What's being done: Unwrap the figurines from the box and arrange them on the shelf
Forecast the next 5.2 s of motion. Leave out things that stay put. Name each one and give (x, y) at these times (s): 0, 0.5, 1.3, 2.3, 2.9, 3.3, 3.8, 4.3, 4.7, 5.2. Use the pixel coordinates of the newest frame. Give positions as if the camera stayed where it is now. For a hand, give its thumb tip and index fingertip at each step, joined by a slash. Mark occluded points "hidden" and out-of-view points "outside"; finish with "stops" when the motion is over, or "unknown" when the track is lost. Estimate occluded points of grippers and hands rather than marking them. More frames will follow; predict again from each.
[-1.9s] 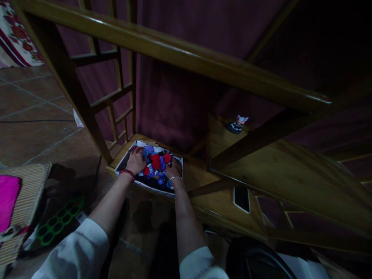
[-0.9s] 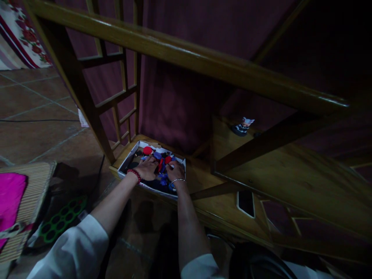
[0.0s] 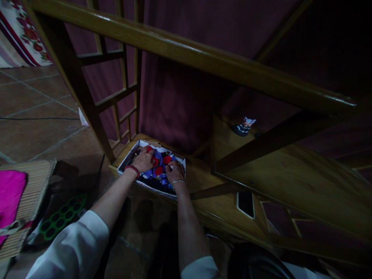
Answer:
left hand: (154, 160)/(155, 152) (154, 161)/(155, 155) (156, 175)/(162, 172) (151, 163)/(152, 163) (149, 161)/(151, 154) (154, 168)/(154, 157) (148, 162)/(146, 160) unknown

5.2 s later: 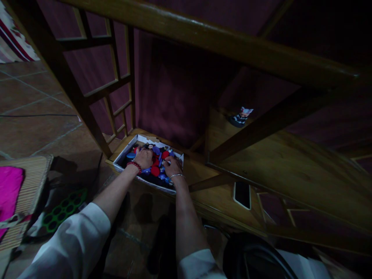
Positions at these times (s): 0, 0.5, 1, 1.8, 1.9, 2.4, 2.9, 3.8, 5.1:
left hand: (152, 159)/(152, 159) (155, 160)/(159, 159) (155, 165)/(160, 161) (159, 167)/(164, 164) (159, 167)/(165, 163) (159, 163)/(165, 157) (159, 159)/(164, 150) (160, 159)/(165, 148) (162, 158)/(164, 149)
right hand: (165, 162)/(164, 161) (166, 162)/(164, 160) (167, 163)/(164, 161) (168, 162)/(165, 156) (169, 162)/(167, 155) (166, 161)/(165, 154) (167, 157)/(167, 151) stops

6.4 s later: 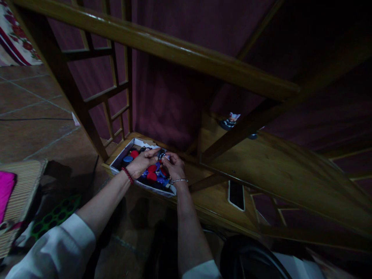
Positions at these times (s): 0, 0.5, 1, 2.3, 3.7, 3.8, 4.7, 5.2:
right hand: (163, 158)/(165, 155) (162, 155)/(165, 155) (163, 154)/(164, 156) (161, 158)/(161, 156) (160, 161)/(161, 155) (160, 161)/(161, 156) (162, 162)/(158, 157) (162, 162)/(158, 157)

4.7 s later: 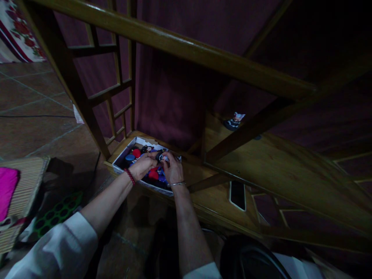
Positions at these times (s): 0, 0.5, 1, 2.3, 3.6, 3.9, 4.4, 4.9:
small white-headed figurine with dark base: (163, 158) (163, 158) (163, 158) (161, 155) (160, 154) (160, 155) (158, 152) (158, 160)
left hand: (158, 167)/(165, 159) (159, 166)/(165, 158) (160, 167)/(165, 159) (157, 158)/(158, 153) (157, 158)/(157, 154) (157, 159)/(156, 154) (156, 159)/(156, 154) (156, 163)/(155, 159)
right hand: (164, 161)/(160, 155) (165, 161)/(160, 156) (164, 162)/(161, 154) (161, 159)/(162, 152) (161, 159)/(162, 151) (161, 159)/(161, 153) (156, 161)/(159, 151) (154, 166)/(159, 156)

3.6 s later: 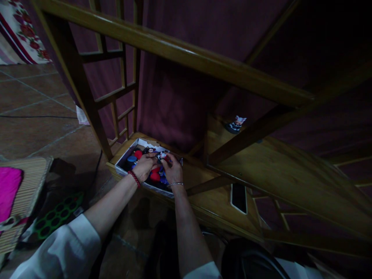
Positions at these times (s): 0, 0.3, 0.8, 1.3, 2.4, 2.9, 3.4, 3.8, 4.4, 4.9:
small white-headed figurine with dark base: (162, 156) (162, 157) (160, 154) (161, 161) (201, 223) (295, 272) (358, 226) (329, 196) (336, 180) (311, 170)
left hand: (159, 160)/(159, 155) (159, 161)/(158, 156) (158, 161)/(158, 156) (158, 165)/(158, 161) (202, 239)/(198, 233) (271, 275)/(283, 271) (330, 242)/(346, 224) (321, 216)/(323, 200) (341, 208)/(349, 204) (323, 201)/(332, 193)
right hand: (163, 160)/(164, 153) (162, 161)/(163, 155) (158, 163)/(161, 153) (156, 168)/(160, 158) (188, 232)/(192, 221) outside/(274, 259) (343, 243)/(330, 218) (322, 211)/(311, 195) (313, 184)/(305, 176) (305, 177)/(302, 171)

